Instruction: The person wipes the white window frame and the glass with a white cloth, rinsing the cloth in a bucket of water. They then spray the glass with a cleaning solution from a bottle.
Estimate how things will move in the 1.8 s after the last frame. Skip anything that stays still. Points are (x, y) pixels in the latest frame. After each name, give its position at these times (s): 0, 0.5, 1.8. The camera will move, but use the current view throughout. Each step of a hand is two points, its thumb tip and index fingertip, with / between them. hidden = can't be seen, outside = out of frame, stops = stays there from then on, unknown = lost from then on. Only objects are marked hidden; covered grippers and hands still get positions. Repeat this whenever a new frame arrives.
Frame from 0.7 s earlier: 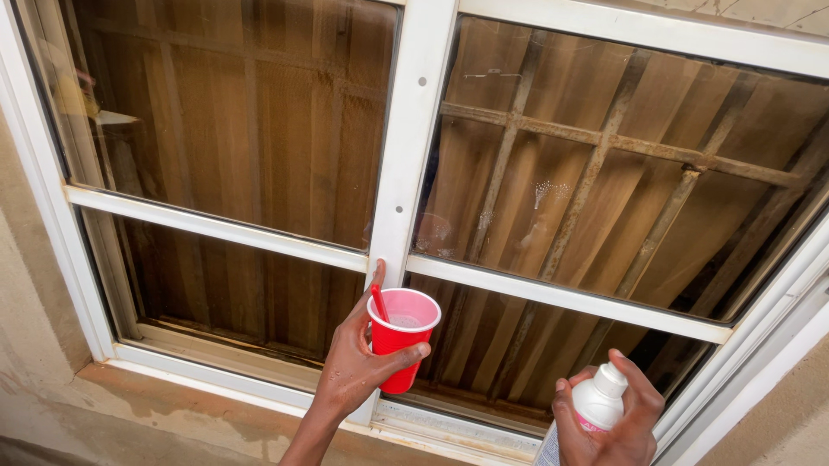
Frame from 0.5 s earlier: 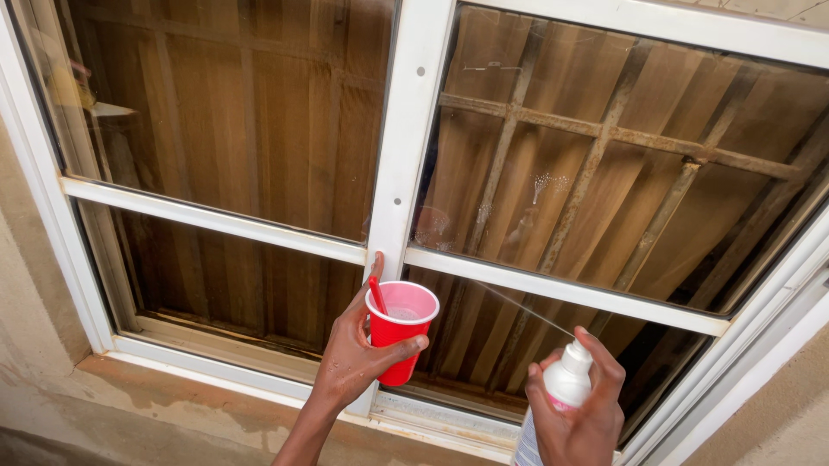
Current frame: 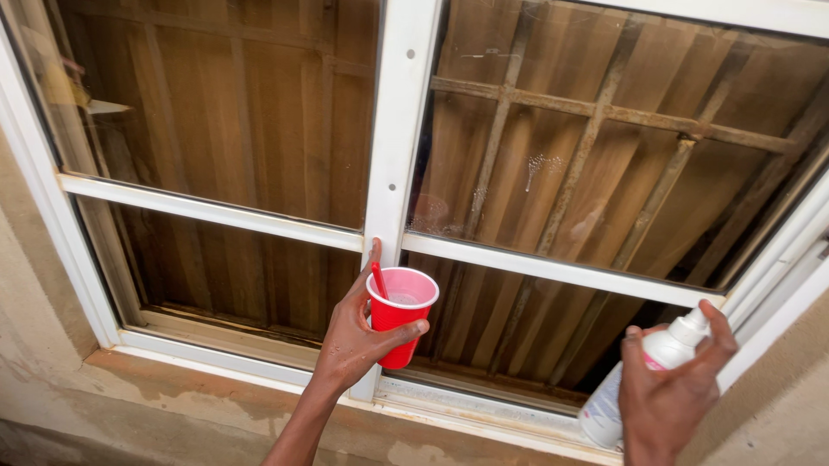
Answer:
red plastic cup with a red stick in it: (399, 316) (428, 313) (484, 300)
white spray bottle with pink label: (640, 377) (694, 435) outside
left hand: (429, 325)/(377, 242) (460, 319)/(385, 240) (517, 312)/(460, 226)
right hand: (639, 335)/(709, 314) (683, 390)/(774, 379) outside

